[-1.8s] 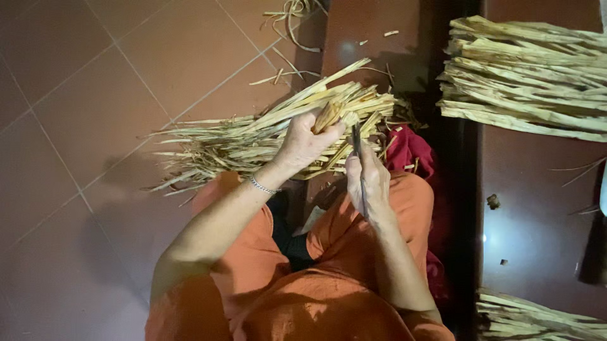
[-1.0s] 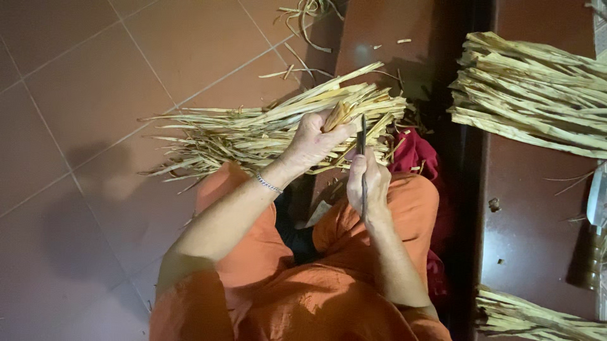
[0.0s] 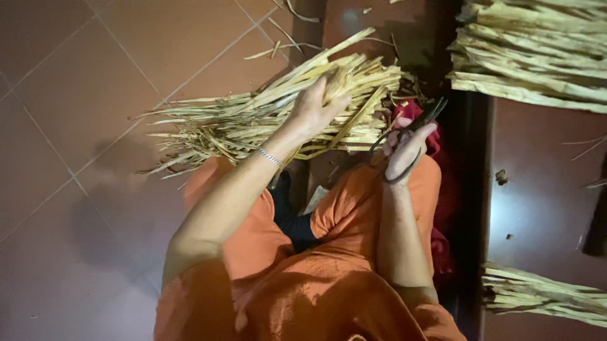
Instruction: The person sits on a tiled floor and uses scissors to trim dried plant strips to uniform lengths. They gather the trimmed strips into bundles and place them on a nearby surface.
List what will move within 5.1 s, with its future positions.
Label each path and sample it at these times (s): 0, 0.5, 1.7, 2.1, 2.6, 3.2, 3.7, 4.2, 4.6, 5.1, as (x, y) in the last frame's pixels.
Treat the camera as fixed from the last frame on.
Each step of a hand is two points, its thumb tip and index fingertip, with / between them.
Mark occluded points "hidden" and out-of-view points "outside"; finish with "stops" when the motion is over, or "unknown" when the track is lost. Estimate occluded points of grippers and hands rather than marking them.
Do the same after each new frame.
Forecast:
black metal scissors: (414, 131) (464, 95) (327, 125) (318, 123) (334, 124) (365, 116) (351, 117) (345, 142) stops
bundle of dried plant strips: (334, 91) (416, 68) (282, 105) (279, 102) (301, 103) (298, 105) (279, 101) (337, 106) (371, 97) (356, 113)
left hand: (345, 101)/(335, 84) (427, 73)/(416, 66) (302, 104)/(303, 103) (300, 103)/(300, 101) (323, 112)/(321, 109) (309, 84)/(314, 84) (291, 68)/(292, 77) (354, 112)/(352, 86) (323, 110)/(328, 113) (257, 71)/(279, 65)
right hand: (436, 125)/(398, 124) (479, 93)/(447, 92) (325, 127)/(317, 113) (312, 127)/(315, 116) (330, 129)/(332, 121) (351, 117)/(365, 110) (346, 132)/(361, 112) (318, 136)/(320, 118) (397, 82)/(399, 85) (422, 127)/(419, 129)

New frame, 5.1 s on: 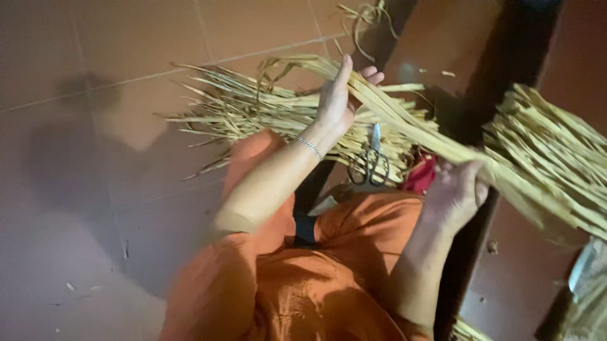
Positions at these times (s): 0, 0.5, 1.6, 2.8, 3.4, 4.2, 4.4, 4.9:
black metal scissors: (372, 155) (372, 155) (372, 155) (372, 155) (372, 155) (399, 150) (416, 143) (419, 144)
bundle of dried plant strips: (417, 131) (393, 117) (297, 80) (418, 137) (399, 111) (385, 94) (387, 88) (398, 112)
left hand: (346, 58)/(361, 65) (300, 23)/(312, 26) outside (412, 145)/(399, 157) (406, 118)/(401, 125) (396, 102)/(395, 100) (398, 97)/(396, 93) (406, 122)/(405, 115)
right hand: (476, 163)/(471, 164) (480, 185)/(473, 182) (387, 140)/(376, 147) (433, 140)/(430, 134) (399, 146)/(403, 139) (387, 153)/(405, 144) (403, 152)/(410, 133) (414, 151)/(401, 140)

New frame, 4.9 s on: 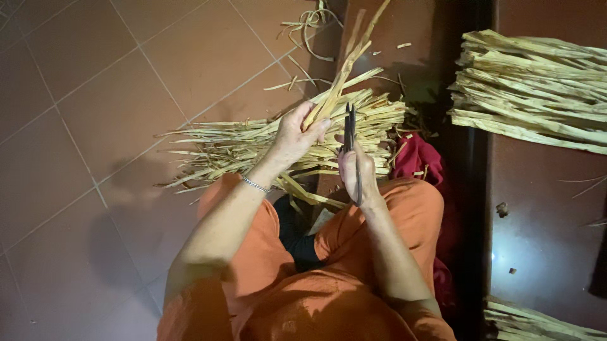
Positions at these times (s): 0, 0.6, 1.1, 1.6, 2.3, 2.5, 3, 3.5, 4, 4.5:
black metal scissors: (350, 140) (374, 132) (379, 137) (385, 145) (386, 141) (396, 143) (396, 148) (391, 157) (399, 134) (355, 153)
bundle of dried plant strips: (317, 116) (320, 119) (326, 127) (329, 133) (321, 134) (322, 134) (321, 144) (320, 148) (323, 140) (327, 130)
left hand: (329, 123)/(326, 115) (323, 126)/(333, 128) (327, 138)/(338, 140) (319, 143)/(330, 149) (311, 142)/(319, 149) (312, 142)/(319, 149) (313, 152)/(319, 160) (308, 153)/(313, 162) (314, 146)/(322, 154) (329, 135)/(337, 138)
right hand: (349, 149)/(339, 140) (382, 138)/(364, 122) (383, 148)/(365, 137) (396, 158)/(372, 129) (391, 156)/(383, 144) (400, 151)/(386, 147) (389, 165)/(396, 133) (387, 177)/(389, 140) (393, 142)/(393, 140) (350, 168)/(362, 147)

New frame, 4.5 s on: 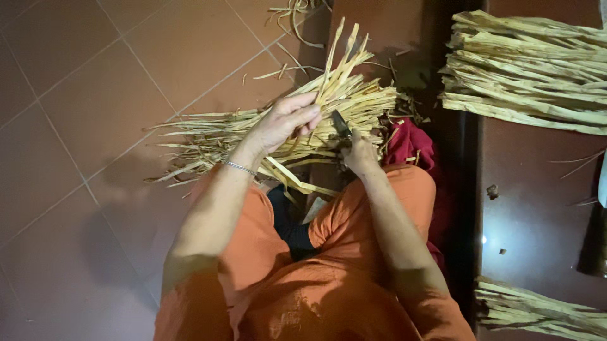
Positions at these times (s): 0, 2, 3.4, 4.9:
black metal scissors: (347, 136) (345, 150) stops
bundle of dried plant strips: (315, 104) (459, 131) (587, 95) hidden
left hand: (317, 109)/(326, 113) (320, 156)/(318, 147) (508, 89)/(518, 45) (339, 56)/(327, 46)
right hand: (342, 148)/(353, 127) outside (563, 117)/(588, 89) (380, 137)/(385, 129)

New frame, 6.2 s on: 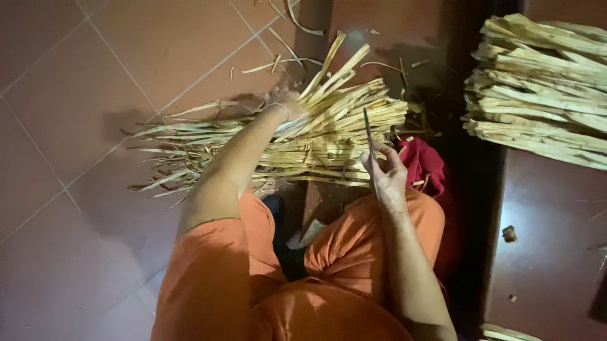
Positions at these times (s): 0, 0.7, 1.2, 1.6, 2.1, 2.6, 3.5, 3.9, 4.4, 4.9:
black metal scissors: (370, 147) (346, 170) (331, 215) (331, 215) (331, 215) (331, 215) (338, 188) (338, 181) (345, 179) (346, 198)
bundle of dried plant strips: (302, 102) (325, 126) (326, 187) (337, 176) (335, 171) (332, 170) (309, 164) (292, 161) (288, 149) (305, 159)
left hand: (307, 107)/(300, 92) (328, 149)/(331, 110) (313, 203)/(320, 168) (340, 186)/(340, 165) (345, 168)/(351, 159) (346, 178)/(347, 161) (325, 159)/(324, 158) (313, 157)/(313, 151) (311, 145)/(311, 142) (333, 164)/(331, 162)
right hand: (366, 155)/(372, 146) (342, 188)/(360, 167) (351, 196)/(342, 164) (334, 191)/(333, 180) (338, 187)/(335, 175) (330, 183)/(326, 186) (341, 189)/(352, 175) (340, 196)/(352, 176) (333, 180)/(351, 168) (346, 204)/(344, 169)

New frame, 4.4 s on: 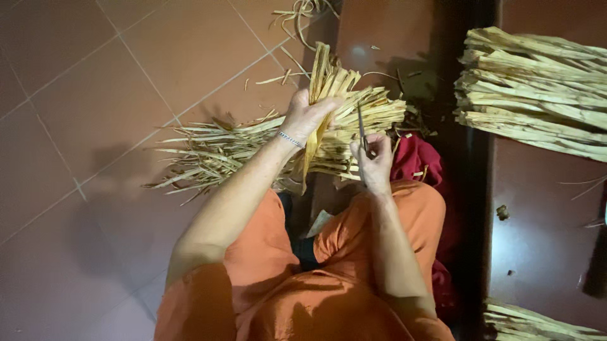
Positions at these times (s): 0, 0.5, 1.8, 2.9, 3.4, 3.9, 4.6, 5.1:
black metal scissors: (364, 140) (371, 140) (376, 145) (377, 147) (373, 147) (374, 147) (375, 147) (382, 149)
bundle of dried plant strips: (321, 104) (336, 111) (344, 120) (341, 119) (338, 120) (340, 122) stops
left hand: (341, 99)/(339, 99) (359, 114)/(357, 115) (366, 129)/(363, 130) (359, 126)/(358, 114) (362, 128)/(358, 120) (362, 130)/(360, 123) (362, 137)/(358, 134) (362, 122)/(364, 114)
right hand: (353, 144)/(368, 135) (370, 146)/(367, 123) (379, 149)/(362, 140) (371, 151)/(370, 132) (369, 150)/(367, 134) (372, 152)/(363, 144) (379, 156)/(366, 139) (380, 158)/(368, 147)

